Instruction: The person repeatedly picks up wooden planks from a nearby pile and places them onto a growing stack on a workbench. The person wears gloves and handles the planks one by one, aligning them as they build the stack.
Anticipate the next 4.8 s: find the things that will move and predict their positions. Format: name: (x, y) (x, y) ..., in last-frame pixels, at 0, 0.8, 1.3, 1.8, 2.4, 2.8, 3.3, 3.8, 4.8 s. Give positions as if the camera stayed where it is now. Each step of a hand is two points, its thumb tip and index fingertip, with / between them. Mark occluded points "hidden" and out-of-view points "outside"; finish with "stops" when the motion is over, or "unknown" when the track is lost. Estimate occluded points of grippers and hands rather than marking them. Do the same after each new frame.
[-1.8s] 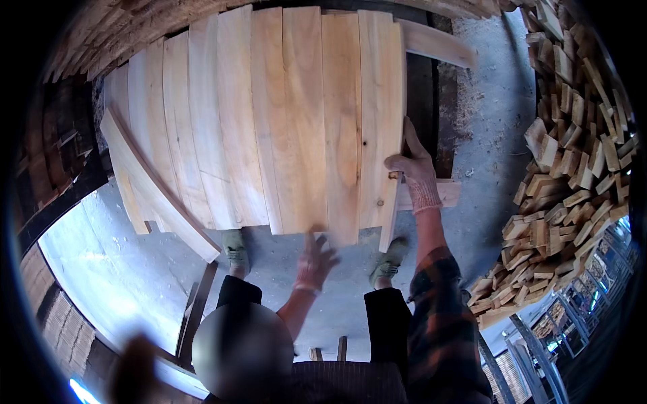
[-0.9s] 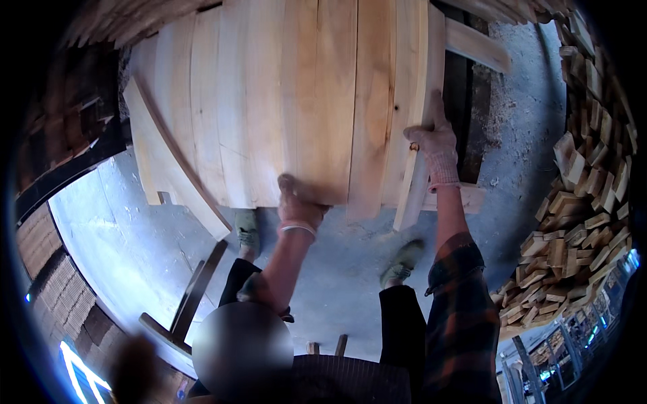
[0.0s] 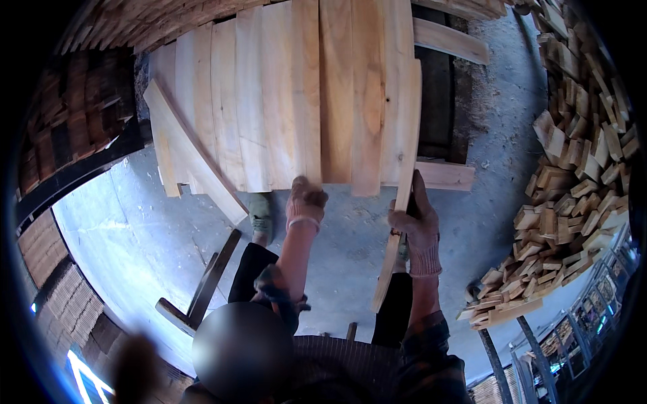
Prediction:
light wooden plank with a knot: (404, 187) (327, 157) (430, 123) (401, 119) (366, 244) (575, 282) hidden hidden hidden
tan wooden plank: (306, 91) (318, 164) (419, 120) (394, 116) hidden hidden hidden hidden hidden
wide honey-colored plank: (337, 93) (337, 93) (337, 93) (321, 81) (319, 73) hidden hidden hidden hidden
reddish-streaked wooden plank: (368, 99) (368, 99) (368, 99) (355, 92) (358, 75) hidden hidden hidden hidden
pale plank with dark knots: (395, 91) (395, 91) (395, 91) (381, 93) (410, 86) hidden hidden hidden hidden
left hand: (297, 180)/(304, 181) (309, 258)/(325, 245) (301, 187)/(273, 143) (302, 183)/(270, 140) (368, 224)/(372, 223) (552, 376)/(567, 314) (376, 359)/(369, 336) (496, 234)/(479, 201) (536, 213)/(537, 216)
right hand: (395, 217)/(413, 175) (339, 179)/(336, 145) (425, 142)/(443, 118) (393, 152)/(414, 121) (365, 304)/(384, 264) (447, 399)/(447, 346) unknown

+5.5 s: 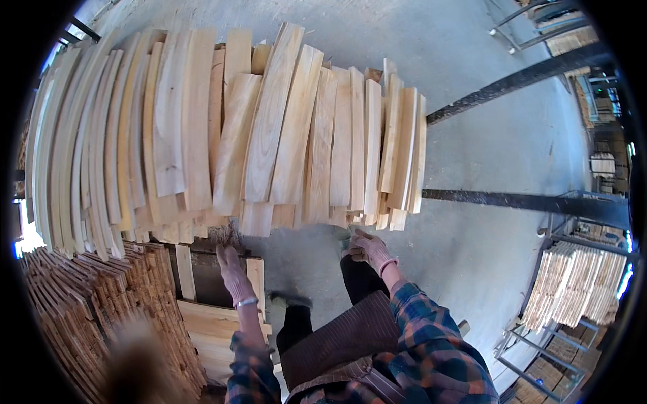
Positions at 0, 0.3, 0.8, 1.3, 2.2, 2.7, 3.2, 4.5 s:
bundle of pale wooden planks: (293, 136) (293, 136) (304, 141) (309, 138) (307, 166) (315, 187) (324, 222) (306, 325)
left hand: (230, 251)/(219, 246) (234, 215)/(228, 216) (293, 174)/(269, 170) (295, 179)/(282, 167) (285, 223)/(272, 216) (310, 256)/(303, 242) (328, 278)/(322, 261) (313, 321)/(324, 316)
right hand: (351, 240)/(351, 233) (330, 209)/(315, 212) (341, 217)/(336, 218) (336, 156)/(334, 156) (329, 212)/(333, 204) (352, 235)/(352, 220) (377, 259)/(363, 254) (320, 308)/(324, 300)

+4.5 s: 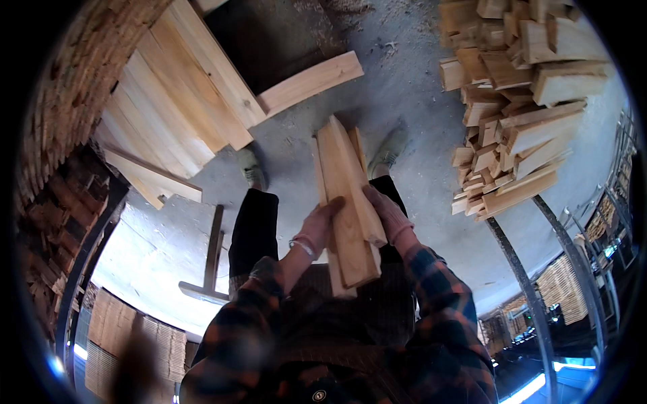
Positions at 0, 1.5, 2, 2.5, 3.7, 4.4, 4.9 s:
bundle of pale wooden planks: (346, 207) (283, 39) (264, 22) (264, 22) (259, 36) (266, 38) (260, 34)
grayish plank with bark edge: hidden (257, 61) (192, 85) (178, 84) (173, 93) stops
whitish wooden plank: hidden (291, 37) (268, 19) (344, 11) (333, 28) (330, 34) (343, 15)
left hand: (343, 205)/(347, 207) (278, 67)/(267, 60) (211, 106)/(208, 100) (194, 102)/(164, 108) (301, 50)/(256, 35) (259, 68)/(234, 55) (264, 69)/(237, 57)
right hand: (371, 200)/(370, 192) (325, 32)/(331, 14) (276, 34)/outside (319, 17)/outside (318, 29)/outside (313, 35)/(320, 0) (319, 12)/outside

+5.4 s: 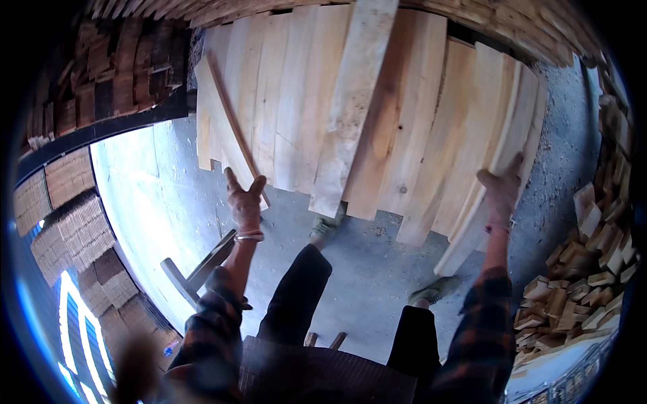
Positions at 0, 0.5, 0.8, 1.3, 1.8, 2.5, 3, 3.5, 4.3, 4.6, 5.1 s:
long pinkish wooden plank: (228, 131) (229, 130) (226, 127) (198, 195) (224, 193) (255, 228) (253, 223) (316, 219) (308, 201) (302, 202) (314, 197)
grayish plank with bark edge: (352, 106) (364, 99) (369, 107) (291, 108) (257, 68) (283, 40) stops
whitish wooden plank: (497, 172) (360, 108) (370, 111) (298, 117) (260, 75) (253, 143) (267, 164) stops
yellowish wooden plank: hidden hidden hidden hidden hidden hidden hidden (500, 160) (432, 237) (470, 248) (469, 72)
left hand: (263, 179)/(227, 170) (253, 146)/(222, 140) (256, 146)/(223, 139) (227, 220)/(226, 202) (246, 200)/(244, 195) (274, 252)/(277, 234) (274, 250)/(282, 244) (317, 256)/(319, 242) (304, 238)/(308, 222) (312, 245)/(313, 218) (317, 244)/(324, 232)
right hand: (481, 177)/(518, 159) (335, 124)/(390, 97) (342, 117)/(394, 88) (304, 140)/(297, 80) (279, 80)/(246, 53) (256, 160)/(234, 130) (272, 168)/(278, 138) (486, 174)/(519, 153) (426, 243)/(432, 236) (435, 275)/(464, 249) (497, 90)/(478, 56)

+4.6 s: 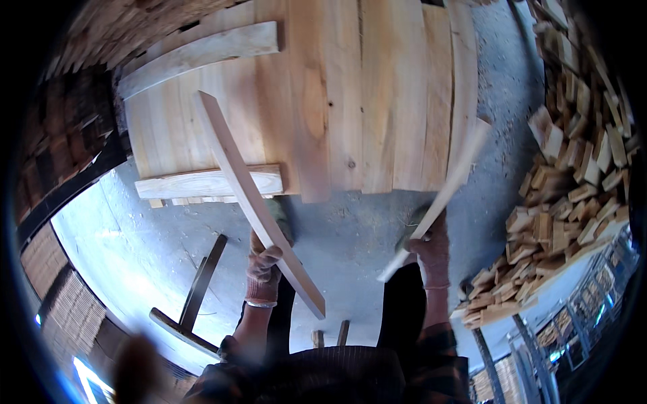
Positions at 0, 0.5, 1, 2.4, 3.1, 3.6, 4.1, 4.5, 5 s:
long pinkish wooden plank: (253, 207) (264, 198) (303, 192) (424, 166) stops
yellowish wooden plank: (438, 202) (390, 30) (398, 26) stops
bundle of tan wooden planks: hidden hidden hidden hidden (543, 265) (534, 272) (536, 274) (537, 282) (529, 293)
left hand: (278, 247)/(271, 220) (283, 244)/(286, 229) (332, 253)/(327, 223) (334, 262)/(328, 228) (544, 239)/(534, 231) (535, 283)/(537, 264) (528, 287)/(523, 261) (520, 299)/(515, 278) (496, 302)/(502, 291)
right hand: (411, 238)/(432, 204) (424, 41)/(396, 13) (293, 209)/(299, 158) (377, 228)/(406, 194) (474, 304)/(471, 299) (487, 301)/(482, 291) (502, 294)/(490, 284) (497, 304)/(489, 295) (488, 322)/(474, 307)

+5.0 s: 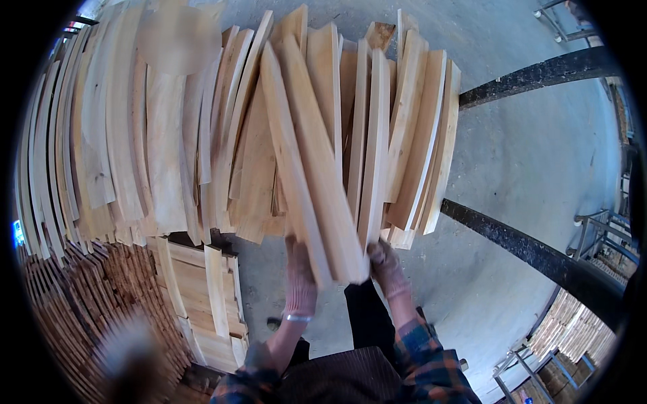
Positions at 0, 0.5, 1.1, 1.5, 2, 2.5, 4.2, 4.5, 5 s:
bundle of tan wooden planks: (329, 167) (313, 216) (315, 251) (341, 261) (262, 327) (227, 365) (224, 348) stops
left hand: (305, 259)/(299, 241) (275, 271)/(274, 267) (290, 288)/(281, 269) (311, 268)/(309, 248) (255, 385)/(271, 323) (254, 390)/(254, 374) (225, 362)/(224, 358) (225, 365)/(225, 364) (225, 367)/(225, 364)
right hand: (369, 246)/(366, 239) (362, 244)/(357, 237) (365, 282)/(368, 267) (390, 277)/(375, 270) (366, 340)/(360, 313) (254, 368)/(263, 343) (209, 341)/(205, 326) (217, 348)/(200, 333) (215, 329)/(204, 323)

